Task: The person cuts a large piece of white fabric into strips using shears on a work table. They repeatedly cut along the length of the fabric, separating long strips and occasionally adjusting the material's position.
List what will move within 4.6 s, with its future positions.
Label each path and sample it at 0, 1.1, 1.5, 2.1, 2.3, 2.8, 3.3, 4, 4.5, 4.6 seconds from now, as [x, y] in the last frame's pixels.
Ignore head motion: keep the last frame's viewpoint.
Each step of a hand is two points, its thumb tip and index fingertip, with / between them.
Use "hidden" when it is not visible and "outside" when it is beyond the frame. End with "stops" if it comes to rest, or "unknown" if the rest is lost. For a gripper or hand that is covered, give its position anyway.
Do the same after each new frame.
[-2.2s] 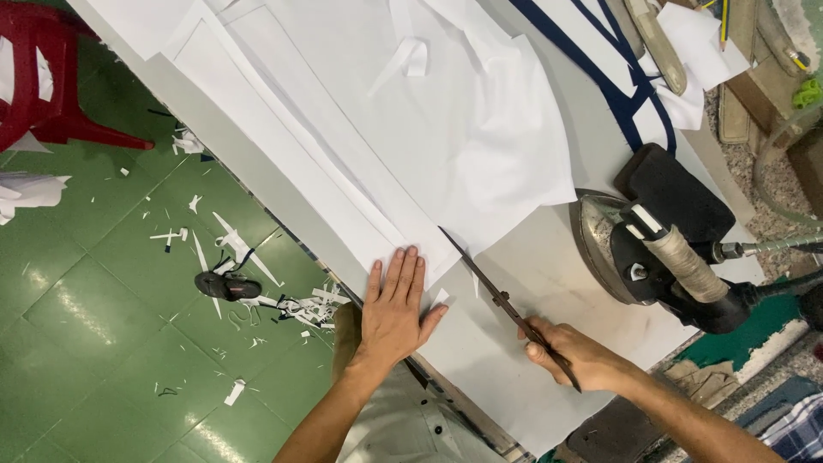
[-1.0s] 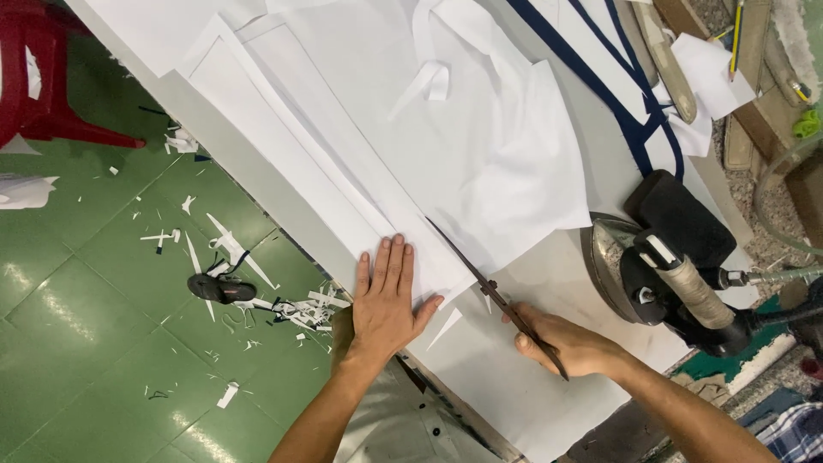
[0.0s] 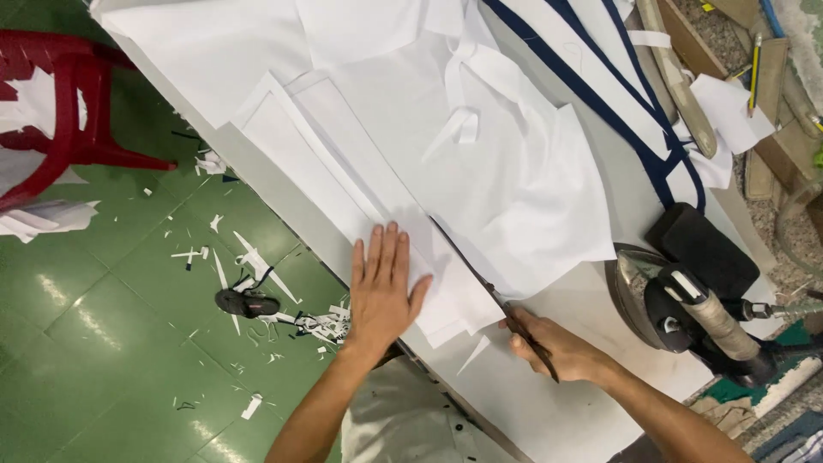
large dark tailor's shears: [491, 292] [484, 284] [454, 251] [452, 244] [435, 228] [422, 215] [402, 186] [396, 180] [389, 166] [389, 166]
left hand: [431, 275]/[404, 232] [402, 214]/[371, 170] [400, 212]/[371, 169] [380, 192]/[350, 147] [342, 143]/[330, 100] [340, 138]/[330, 97] [340, 139]/[317, 91] stops
right hand: [510, 337]/[508, 343] [508, 328]/[512, 338] [470, 294]/[479, 307] [471, 283]/[467, 294] [449, 267]/[457, 284] [429, 255]/[431, 262] [410, 223]/[426, 248] [401, 217]/[408, 236] [389, 196]/[409, 223] [390, 199]/[410, 225]

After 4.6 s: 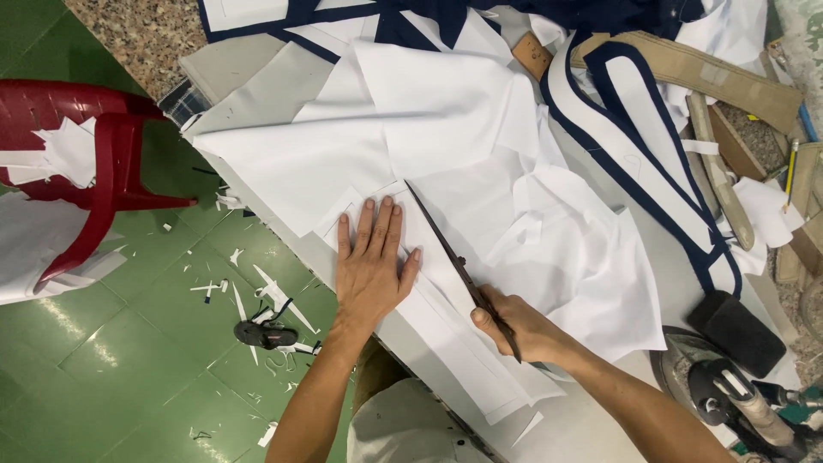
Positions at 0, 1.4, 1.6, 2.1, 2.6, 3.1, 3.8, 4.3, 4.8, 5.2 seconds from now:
large dark tailor's shears: [459, 264] [604, 422] [602, 441] [593, 405] [603, 412] [603, 412] [609, 398] [753, 233] [744, 205] [756, 202]
steam iron: [727, 392] [727, 392] [727, 392] [727, 392] [702, 395] [715, 431] stops
large piece of white fabric: [476, 202] [476, 202] [476, 202] [476, 202] [476, 202] [476, 202] [476, 202] [476, 202] [476, 202] [465, 188]
long white fabric strip: [450, 296] [450, 296] [450, 296] [450, 296] [450, 296] [455, 312] outside [585, 17] stops
long white fabric strip: [418, 322] [418, 322] [418, 322] [418, 322] [418, 322] [426, 321] outside [449, 36] stops
left hand: [419, 250]/[400, 206] outside outside [526, 433]/[545, 404] [448, 363]/[468, 339] [427, 329]/[438, 305] outside [536, 306]/[563, 284] [380, 274]/[371, 249] [334, 211]/[332, 206]
right hand: [470, 306]/[479, 319] outside/[594, 451] outside [576, 458]/[585, 425] [691, 370]/[726, 383] [714, 406]/[771, 423] [598, 401]/[608, 396] [748, 236]/[747, 217] [701, 188]/[749, 163] [534, 294]/[534, 292]

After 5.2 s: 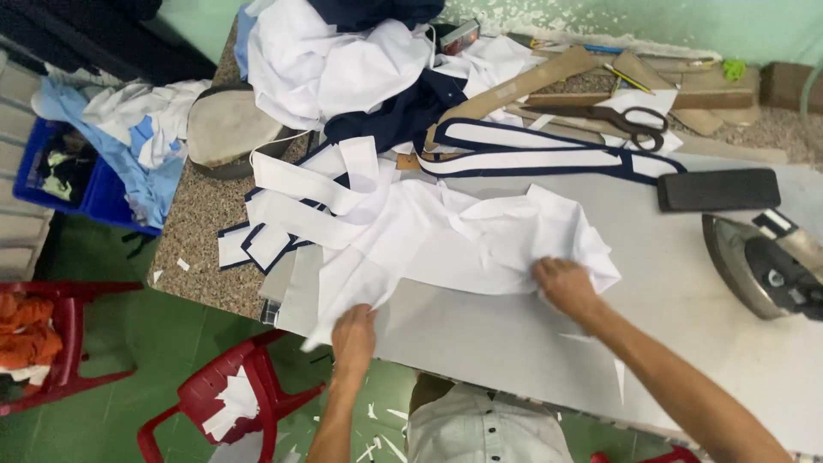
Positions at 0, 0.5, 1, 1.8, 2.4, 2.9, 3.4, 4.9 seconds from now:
large piece of white fabric: [444, 244] [567, 246] [567, 244] [528, 259] [531, 258] [528, 247] stops
long white fabric strip: [315, 190] [315, 190] [315, 190] [315, 190] [315, 190] [379, 200] [563, 356] [549, 340]
left hand: [372, 312]/[370, 311] [524, 313]/[526, 308] [497, 272]/[492, 273] [465, 278]/[456, 251] [443, 275]/[437, 247] [388, 220]/[374, 225] [450, 279]/[455, 269] [420, 226]/[406, 205]
right hand: [541, 275]/[540, 273] [627, 303]/[648, 281] [611, 356]/[641, 336] [591, 321]/[615, 300] [622, 349]/[651, 326] [581, 332]/[589, 319] [572, 385]/[569, 366] [566, 319]/[578, 297]

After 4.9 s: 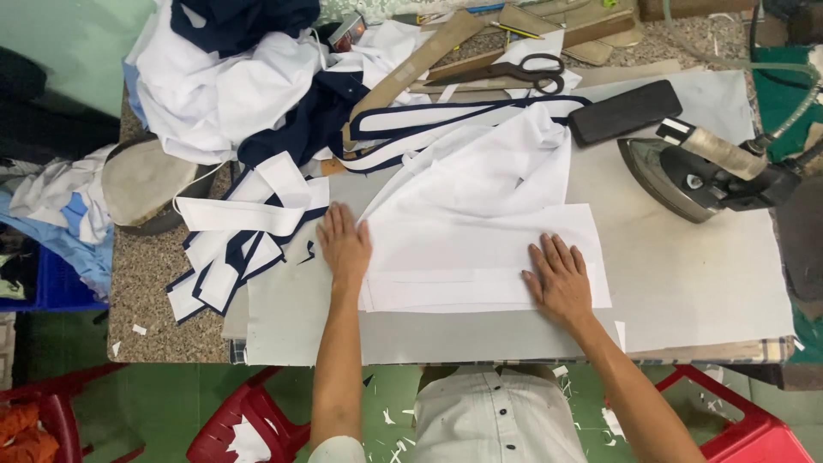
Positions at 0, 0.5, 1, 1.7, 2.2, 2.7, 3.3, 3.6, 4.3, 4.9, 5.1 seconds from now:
large piece of white fabric: [476, 212] [476, 212] [476, 212] [476, 212] [474, 216] [472, 244] [448, 237] [438, 228] [431, 221] stops
long white fabric strip: [242, 216] [272, 191] [499, 293] [467, 280] stops
left hand: [362, 222]/[343, 206] [307, 212]/[294, 220] [473, 313]/[484, 289] [343, 250]/[337, 245] [343, 278]/[339, 284] [344, 287]/[339, 284] [367, 202]/[363, 208] [358, 189]/[352, 197] [423, 310]/[405, 279] [431, 314]/[404, 283] [432, 314]/[404, 287]
right hand: [524, 271]/[530, 247] [524, 273]/[537, 249] [550, 271]/[556, 251] [605, 266]/[616, 259] [597, 292]/[600, 293] [620, 307]/[625, 301] [492, 176]/[507, 163] [479, 138]/[492, 119] [557, 311]/[562, 280] [548, 301]/[558, 264] [548, 308]/[555, 271]

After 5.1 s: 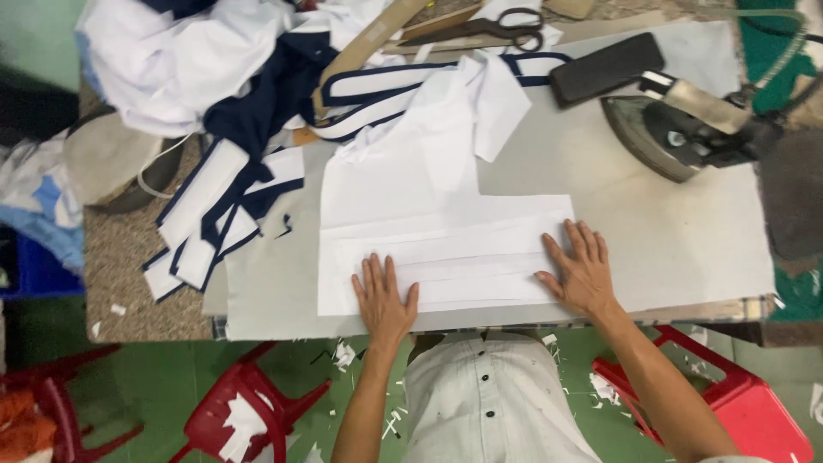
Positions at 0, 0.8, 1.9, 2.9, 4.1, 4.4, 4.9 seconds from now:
large piece of white fabric: [411, 193] [411, 193] [411, 193] [421, 192] [428, 217] [446, 218] [401, 166]
left hand: [417, 283]/[388, 257] [403, 317]/[380, 292] [386, 320]/[362, 291] [383, 278]/[361, 250] [363, 223]/[343, 196] stops
right hand: [535, 273]/[541, 236] [539, 274]/[551, 236] [539, 311]/[542, 272] [499, 167]/[495, 155] [428, 226]/[422, 192] [479, 186]/[473, 179] [486, 50]/[463, 8]

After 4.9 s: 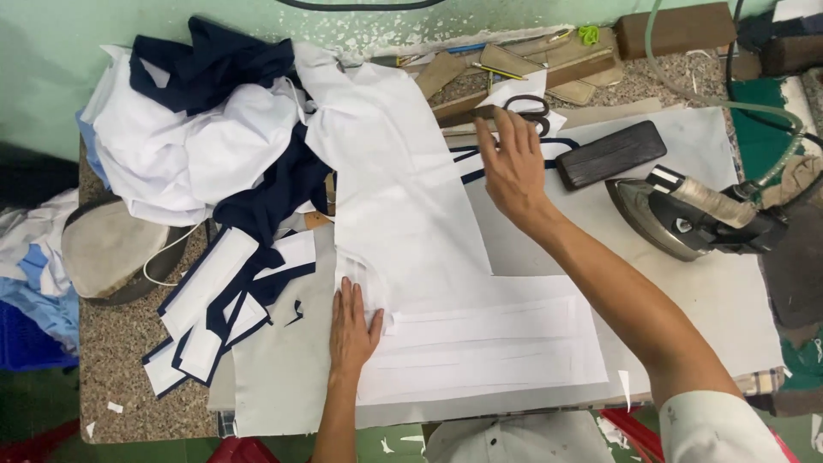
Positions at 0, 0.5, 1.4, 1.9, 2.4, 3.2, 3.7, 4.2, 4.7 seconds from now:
large dark tailor's shears: [486, 114] [486, 114] [486, 114] [485, 108] [551, 104] [685, 200] [705, 318] [706, 328] [651, 332]
left hand: [383, 311]/[358, 284] [378, 309]/[358, 282] [464, 355]/[428, 349] [469, 354]/[429, 349] [469, 354]/[431, 351] [501, 380]/[472, 377] [596, 366]/[555, 357] [596, 341]/[551, 326] [592, 366]/[547, 361]
right hand: [499, 149]/[480, 119] [538, 250]/[544, 222] [544, 124]/[522, 110] [530, 113]/[499, 93] [573, 130]/[579, 94] [732, 201]/[716, 170] [760, 326]/[733, 317] [754, 332]/[733, 331] [704, 334]/[692, 337]

